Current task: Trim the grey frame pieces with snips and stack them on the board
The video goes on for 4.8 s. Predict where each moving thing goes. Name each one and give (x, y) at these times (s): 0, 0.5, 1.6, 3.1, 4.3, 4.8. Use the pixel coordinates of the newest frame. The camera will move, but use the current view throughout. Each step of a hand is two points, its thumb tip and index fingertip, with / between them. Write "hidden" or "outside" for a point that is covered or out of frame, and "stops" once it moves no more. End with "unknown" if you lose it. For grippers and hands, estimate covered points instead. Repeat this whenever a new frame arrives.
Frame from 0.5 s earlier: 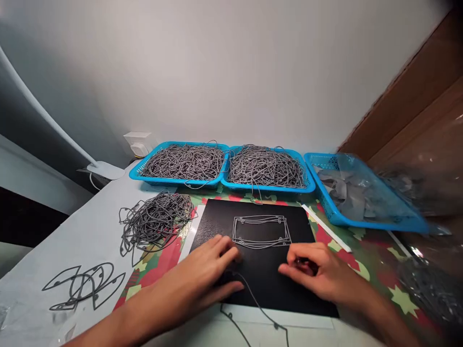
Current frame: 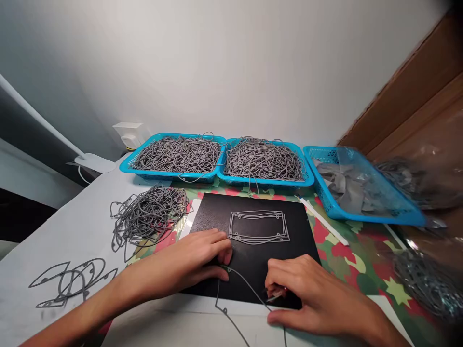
red-handled snips: (279, 292) (291, 277) (298, 261) (300, 257) (298, 257) (300, 253)
thin grey frame piece: (250, 310) (248, 297) (247, 281) (249, 271) (254, 273) (258, 274)
left hand: (232, 276)/(222, 271) (229, 254)/(221, 261) (228, 258)/(222, 261) (218, 237)/(206, 249) (223, 292)/(216, 292) (229, 278)/(226, 284)
right hand: (272, 322)/(278, 301) (284, 290)/(286, 292) (291, 265)/(286, 269) (278, 258)/(283, 261) (279, 259)/(285, 262) (282, 253)/(283, 253)

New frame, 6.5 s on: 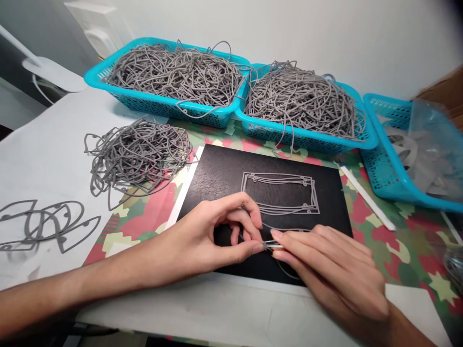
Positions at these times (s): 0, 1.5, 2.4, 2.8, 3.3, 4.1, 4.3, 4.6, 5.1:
red-handled snips: (279, 246) (275, 248) (282, 262) (281, 263) (280, 263) (278, 265) (278, 266) (278, 267) (275, 271)
left hand: (267, 249)/(258, 233) (269, 253)/(259, 236) (275, 260)/(264, 249) (275, 260)/(265, 250) (274, 262)/(265, 250) (273, 265)/(265, 254) (273, 265)/(266, 254) (273, 264)/(266, 253) (275, 271)/(266, 258)
right hand: (282, 247)/(275, 239) (287, 250)/(276, 239) (294, 259)/(274, 249) (291, 262)/(272, 254) (296, 267)/(274, 255) (289, 261)/(275, 248) (283, 267)/(272, 249) (290, 261)/(275, 249) (281, 271)/(267, 256)

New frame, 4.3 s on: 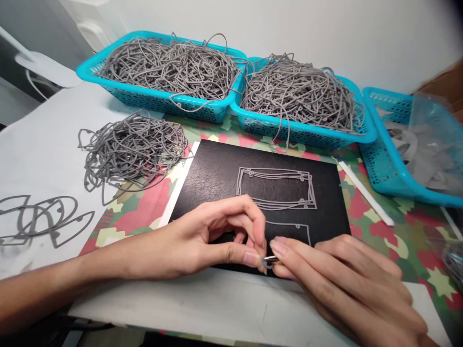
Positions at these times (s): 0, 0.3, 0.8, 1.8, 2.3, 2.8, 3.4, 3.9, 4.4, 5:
red-handled snips: (273, 260) (273, 262) (270, 265) (268, 268) (270, 269) (268, 269) (284, 256) (327, 231) (322, 231) (344, 212)
thin grey frame piece: (282, 242) (283, 242) (281, 243) (283, 245) (284, 244) (284, 245) (283, 251) (275, 253) (267, 255) (284, 217)
left hand: (267, 259)/(259, 248) (266, 258)/(259, 247) (269, 265)/(260, 252) (265, 268)/(257, 255) (267, 268)/(258, 253) (267, 268)/(258, 253) (266, 261)/(259, 249) (244, 290)/(247, 300) (229, 249)/(220, 235) (244, 185)/(237, 193)
right hand: (278, 262)/(266, 243) (286, 256)/(270, 243) (277, 266)/(262, 251) (271, 274)/(252, 262) (273, 271)/(260, 255) (273, 273)/(256, 260) (298, 257)/(283, 248) (302, 235)/(308, 225) (303, 231)/(298, 225) (319, 199)/(309, 198)

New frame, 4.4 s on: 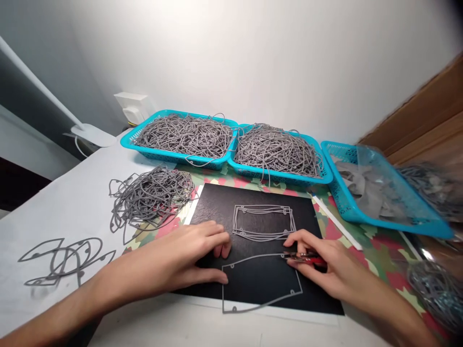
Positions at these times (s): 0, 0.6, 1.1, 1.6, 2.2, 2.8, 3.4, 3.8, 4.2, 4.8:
red-handled snips: (307, 258) (317, 239) (310, 219) (311, 219) (312, 224) (303, 209) (304, 208) (304, 207) (305, 209) (320, 241)
thin grey frame piece: (260, 282) (267, 246) (264, 225) (265, 224) (268, 217) stops
thin grey frame piece: hidden hidden hidden hidden hidden hidden (121, 182) (89, 162) (124, 145) (172, 191)
left hand: (229, 278)/(221, 267) (239, 221)/(234, 227) (242, 215)/(241, 216) (243, 206)/(241, 212) (198, 195)/(198, 195) (149, 172)/(158, 177) (111, 158)/(126, 160) (36, 77)/(42, 87) (35, 26)/(41, 42) (188, 169)/(188, 178)
right hand: (292, 260)/(287, 254) (297, 230)/(292, 229) (293, 209)/(291, 210) (291, 209)/(291, 209) (300, 217)/(296, 216) (309, 216)/(299, 214) (309, 212)/(302, 210) (308, 212)/(303, 212) (310, 213)/(304, 215) (293, 218)/(287, 224)

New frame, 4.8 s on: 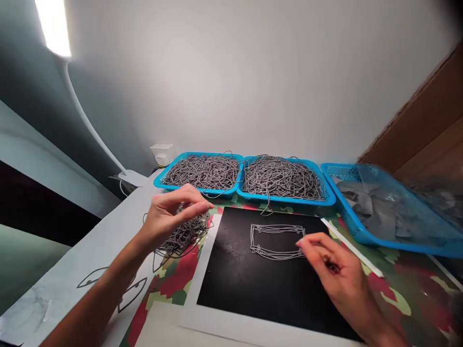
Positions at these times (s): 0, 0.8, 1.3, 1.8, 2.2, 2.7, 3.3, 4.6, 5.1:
red-handled snips: (330, 264) (269, 251) (309, 297) outside (372, 343) (343, 279) (347, 283) (337, 282) (338, 283)
thin grey frame piece: (197, 222) (214, 228) (250, 257) (283, 282) (285, 294) (282, 289) (283, 291) (280, 290) (283, 294)
left hand: (208, 204)/(208, 211) (200, 234)/(204, 231) (197, 231)/(199, 236) (204, 216)/(204, 215) (256, 259)/(246, 262) (254, 275)/(237, 281) (254, 260)/(250, 272) (250, 254)/(244, 262) (248, 264)/(248, 270)
right hand: (300, 241)/(297, 248) (243, 234)/(235, 236) unknown

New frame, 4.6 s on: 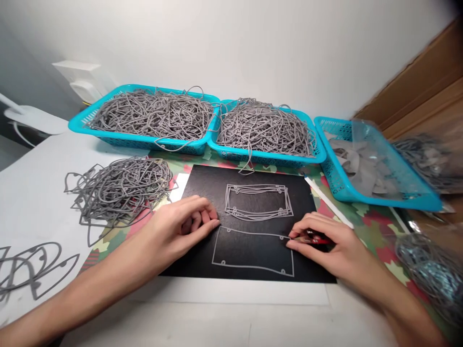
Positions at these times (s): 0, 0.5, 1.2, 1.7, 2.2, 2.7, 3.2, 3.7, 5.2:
red-handled snips: (313, 239) (313, 240) (321, 210) (306, 192) (305, 199) (305, 199) (314, 200) (283, 248) (224, 255)
thin grey frame piece: (254, 252) (255, 254) (261, 220) (260, 202) stops
thin grey frame piece: hidden hidden hidden hidden (153, 200) outside (142, 220) (224, 253) (193, 228)
thin grey frame piece: hidden hidden hidden hidden hidden hidden hidden (173, 214) (103, 238)
left hand: (221, 220)/(214, 229) (219, 229)/(220, 235) (228, 199)/(229, 201) (225, 180)/(224, 184) (146, 189)/(148, 195) unknown
right hand: (289, 240)/(293, 242) (288, 240)/(293, 242) (294, 203)/(291, 202) (285, 183)/(287, 185) (293, 191)/(290, 192) (290, 193)/(289, 190) (296, 191)/(292, 192) (262, 245)/(271, 247) (222, 241)/(216, 246)

